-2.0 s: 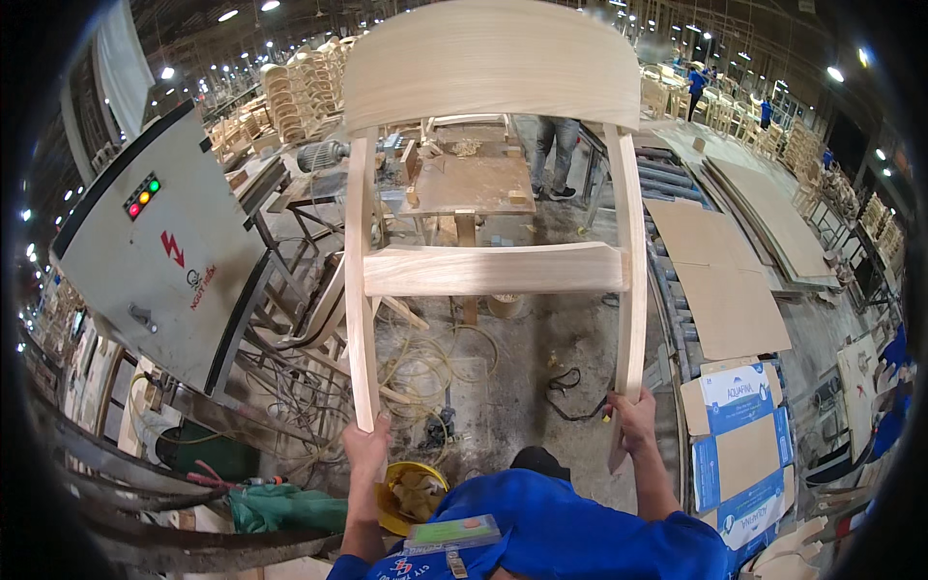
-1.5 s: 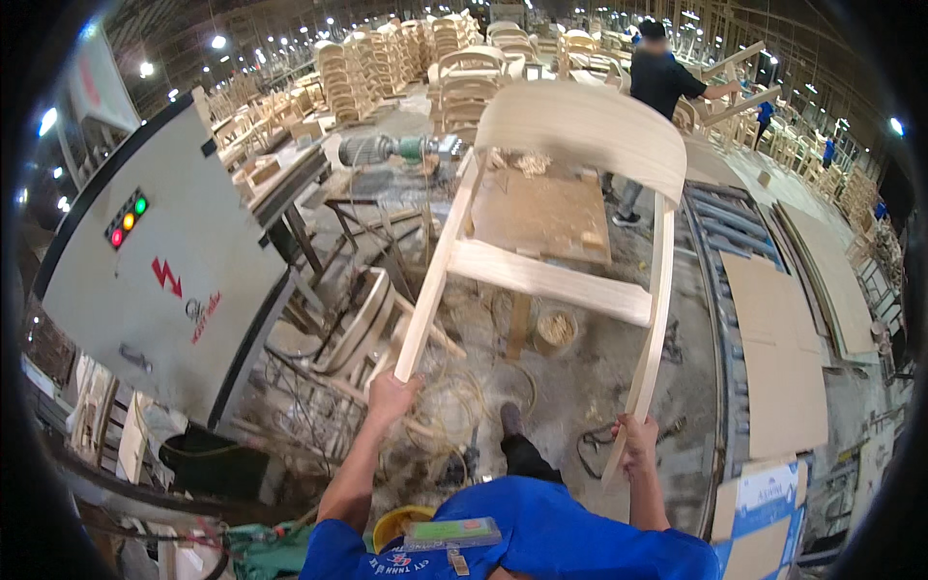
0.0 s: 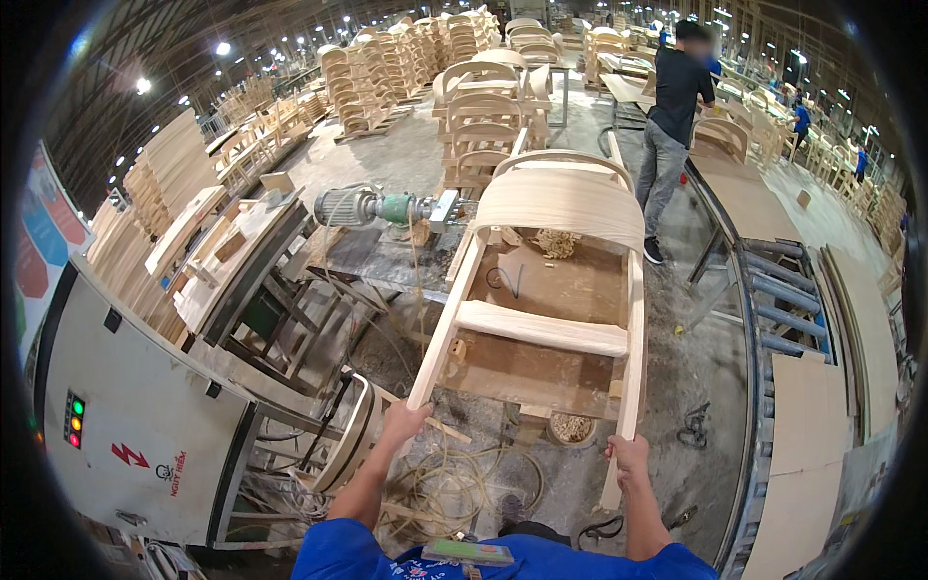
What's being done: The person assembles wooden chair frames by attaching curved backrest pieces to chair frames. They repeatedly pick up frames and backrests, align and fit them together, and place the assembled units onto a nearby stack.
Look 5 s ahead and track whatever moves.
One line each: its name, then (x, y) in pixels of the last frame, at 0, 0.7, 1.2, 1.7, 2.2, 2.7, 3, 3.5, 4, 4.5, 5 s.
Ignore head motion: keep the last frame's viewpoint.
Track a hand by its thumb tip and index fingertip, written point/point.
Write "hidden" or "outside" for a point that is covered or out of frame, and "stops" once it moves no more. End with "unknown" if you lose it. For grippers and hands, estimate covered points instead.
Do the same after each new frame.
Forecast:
assembled wooden chair back frame with curved backrest: (542, 328) (538, 318) (530, 301) stops
left hand: (432, 406)/(425, 411) (442, 389)/(417, 378) outside outside outside unknown
right hand: (612, 437)/(615, 438) (609, 404)/(632, 397) (480, 512)/(477, 491) outside outside unknown

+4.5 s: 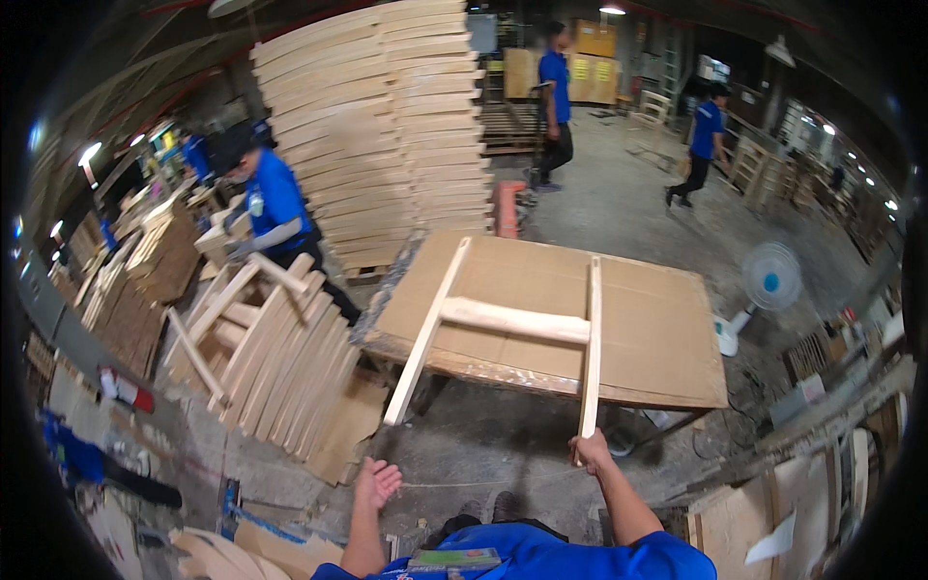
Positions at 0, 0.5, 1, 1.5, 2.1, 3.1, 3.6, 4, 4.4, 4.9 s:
H-shaped wooden chair frame: (516, 320) (539, 392) (577, 494) outside outside outside outside stops
curved wooden backrest piece: (218, 557) (218, 557) (218, 557) (218, 557) (218, 557) (218, 557) outside hidden hidden hidden
left hand: (365, 447)/(389, 455) (451, 435)/(441, 441) (441, 518)/(437, 521) outside outside/(634, 578) unknown
right hand: (571, 442)/(573, 441) (590, 520)/(594, 524) outside outside outside outside outside unknown

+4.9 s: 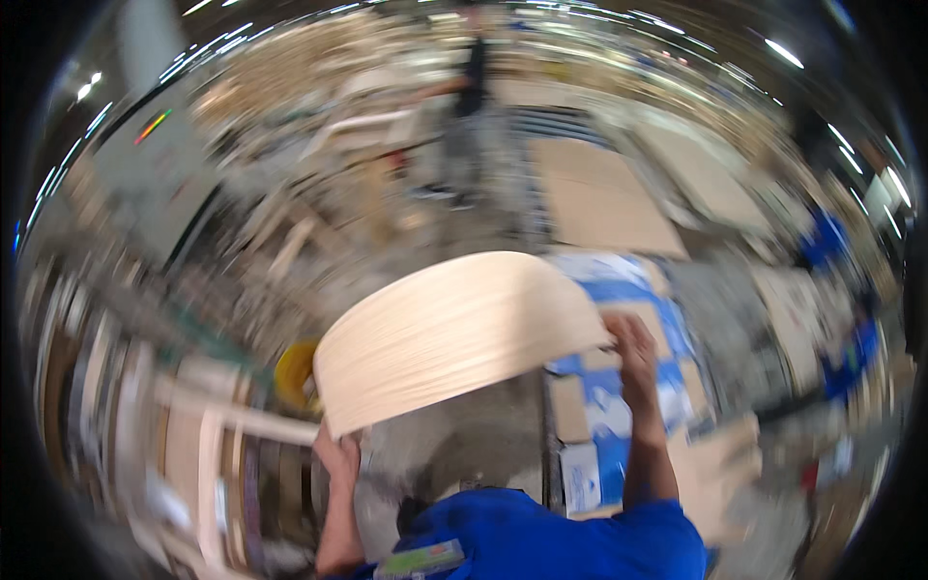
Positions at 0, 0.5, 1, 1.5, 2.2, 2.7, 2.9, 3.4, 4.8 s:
curved wooden backrest piece: (458, 328) (235, 410) (110, 424) (123, 430) (129, 431) (131, 434) (133, 435) (135, 436) (127, 384)
left hand: (345, 421)/(341, 406) (236, 510)/(216, 502) (133, 517)/(122, 513) (128, 507)/(123, 509) (139, 510)/(128, 510) (136, 513)/(127, 510) (135, 513)/(127, 511) (139, 516)/(128, 513) (134, 519)/(132, 528)
right hand: (613, 323)/(605, 319) (349, 322)/(342, 314) (139, 341)/(129, 332) (144, 349)/(138, 338) (153, 349)/(143, 337) (149, 356)/(145, 346) (159, 369)/(156, 352) (164, 373)/(164, 358) (159, 372)/(160, 364)

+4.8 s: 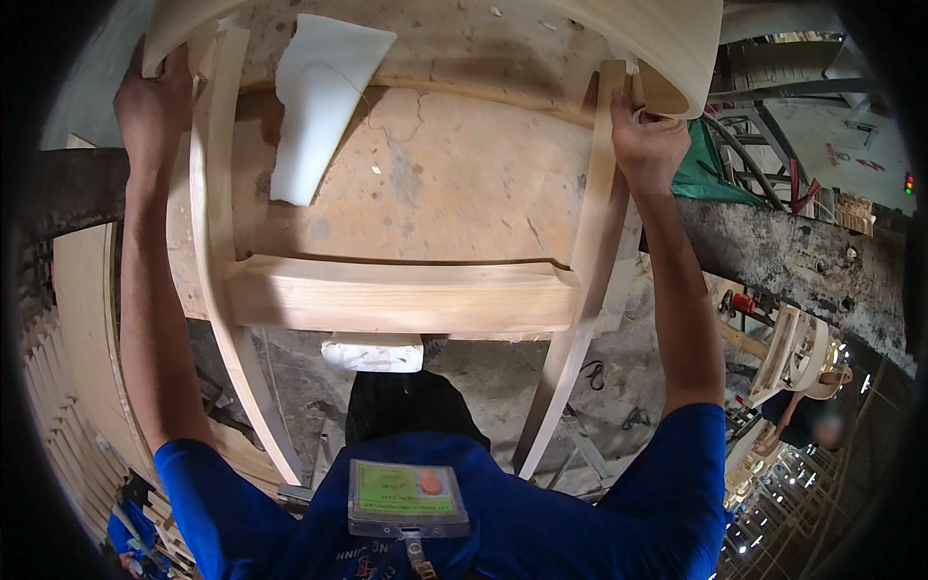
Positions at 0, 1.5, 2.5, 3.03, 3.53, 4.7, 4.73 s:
H-shaped wooden chair frame: (403, 296) (403, 296) (403, 296) (403, 296) (413, 251) (413, 36) (412, 29)
curved wooden backrest piece: (616, 17) outside outside outside outside hidden hidden
left hand: (177, 40)/(162, 35) (192, 32)/(190, 7) (198, 38)/(194, 9) (199, 49)/(191, 17) (231, 355)/(230, 342) (202, 240)/(233, 253) (201, 233)/(232, 246)
right hand: (617, 90)/(633, 93) outside unknown

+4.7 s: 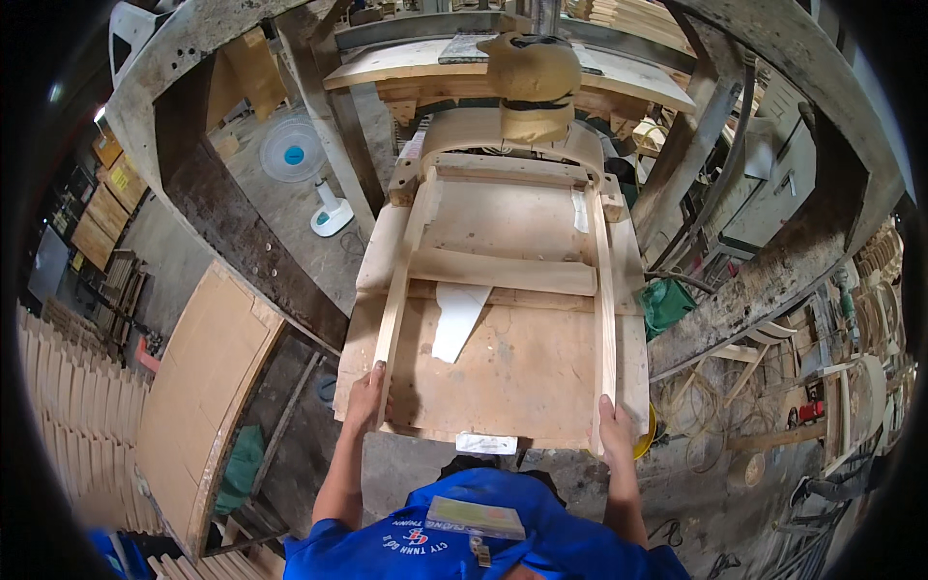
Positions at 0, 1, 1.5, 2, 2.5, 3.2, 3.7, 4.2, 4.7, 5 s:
curved wooden backrest piece: (508, 133) (503, 135) (501, 139) (504, 148) (506, 147) (532, 155) (533, 162) (542, 166) (526, 152) (527, 154)

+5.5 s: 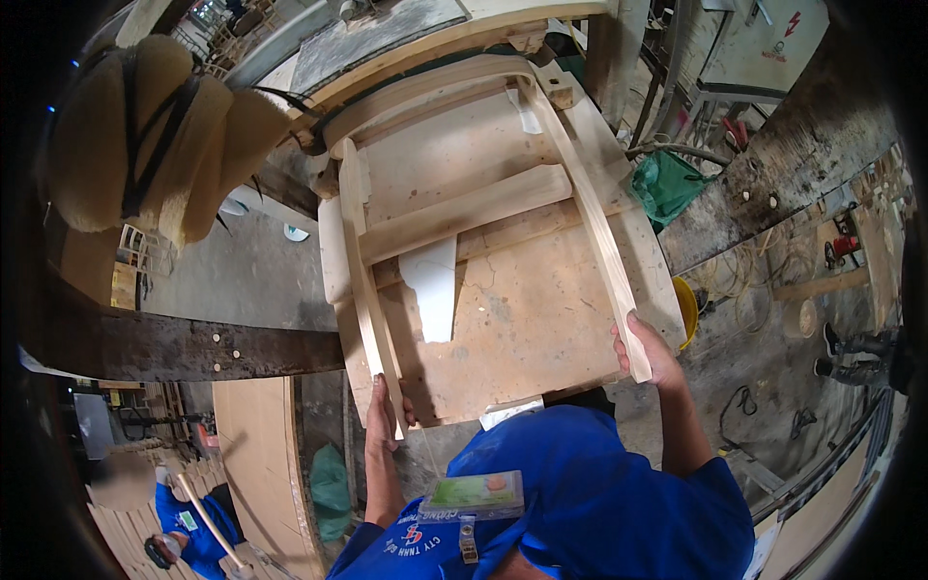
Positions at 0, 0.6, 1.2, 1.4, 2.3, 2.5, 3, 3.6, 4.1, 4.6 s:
H-shaped wooden chair frame: (464, 213) (461, 215) (450, 221) (440, 226) (436, 234) stops
curved wooden backrest piece: (426, 86) (421, 88) (388, 105) (374, 113) (367, 114) stops

